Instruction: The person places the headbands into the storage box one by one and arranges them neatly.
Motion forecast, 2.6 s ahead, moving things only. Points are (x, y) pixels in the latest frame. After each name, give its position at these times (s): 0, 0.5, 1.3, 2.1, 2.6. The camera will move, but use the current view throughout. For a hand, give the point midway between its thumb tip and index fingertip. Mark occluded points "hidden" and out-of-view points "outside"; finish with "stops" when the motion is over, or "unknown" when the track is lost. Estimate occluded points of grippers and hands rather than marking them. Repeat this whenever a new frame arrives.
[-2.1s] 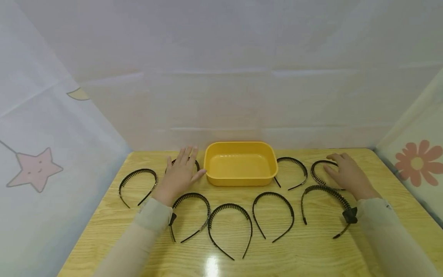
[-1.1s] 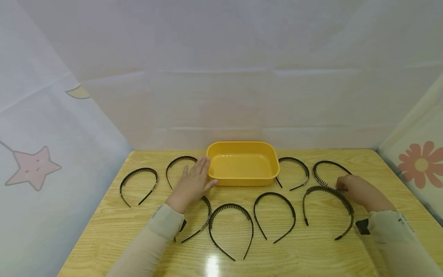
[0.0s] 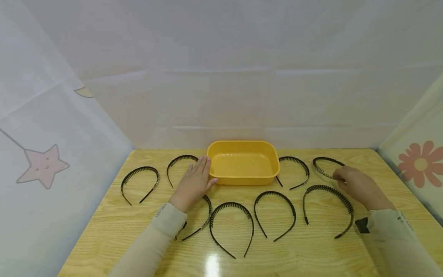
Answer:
black toothed headband with beaded trim: (330, 168) (325, 161) (314, 154) (295, 147) (277, 145)
right hand: (329, 182) (328, 171) (322, 158) (304, 151) (285, 149)

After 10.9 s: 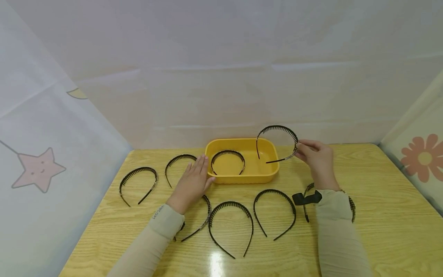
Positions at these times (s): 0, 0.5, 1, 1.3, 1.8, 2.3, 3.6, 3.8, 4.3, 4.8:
thin black toothed headband: (278, 143) (264, 145) (255, 151) (254, 154) (254, 158) (253, 162) stops
right hand: (292, 143) (278, 145) (267, 149) (265, 150) (261, 154) (267, 151) (288, 169) (296, 177) (318, 184) (333, 194)

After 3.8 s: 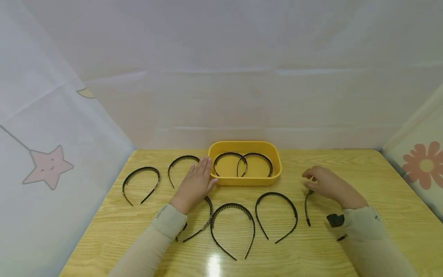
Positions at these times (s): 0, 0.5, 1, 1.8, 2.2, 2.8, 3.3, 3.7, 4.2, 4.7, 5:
wide-toothed dark headband: (327, 210) (327, 210) (330, 211) (329, 209) (329, 204) (327, 193) (323, 179) (316, 166) (292, 156) (272, 147) (261, 149)
right hand: (298, 180) (319, 188) (334, 198) (338, 196) (336, 188) (335, 174) (338, 164) (337, 157) (313, 151) (291, 147) (280, 150)

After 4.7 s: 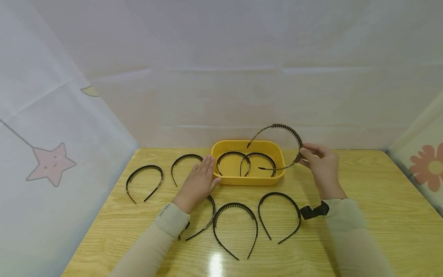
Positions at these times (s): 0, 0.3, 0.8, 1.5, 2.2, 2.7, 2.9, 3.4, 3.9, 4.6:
wide-toothed dark headband: (276, 147) (265, 149) (252, 152) (246, 159) stops
right hand: (295, 147) (284, 150) (268, 154) (255, 159) (256, 162) (261, 163) (262, 167) (271, 186) (278, 197) (282, 198)

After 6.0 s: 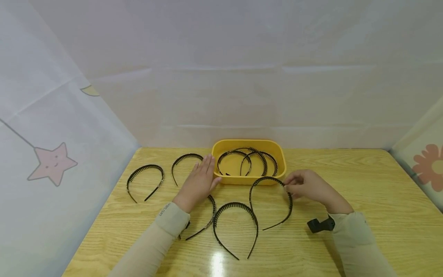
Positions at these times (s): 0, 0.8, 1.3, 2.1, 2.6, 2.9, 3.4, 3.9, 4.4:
plain black headband: (271, 202) (264, 172) (257, 160) (257, 152) (256, 155) (255, 157) (255, 160) (253, 163) (253, 163)
right hand: (279, 187) (277, 168) (272, 158) (271, 153) (270, 155) (269, 156) (267, 157) stops

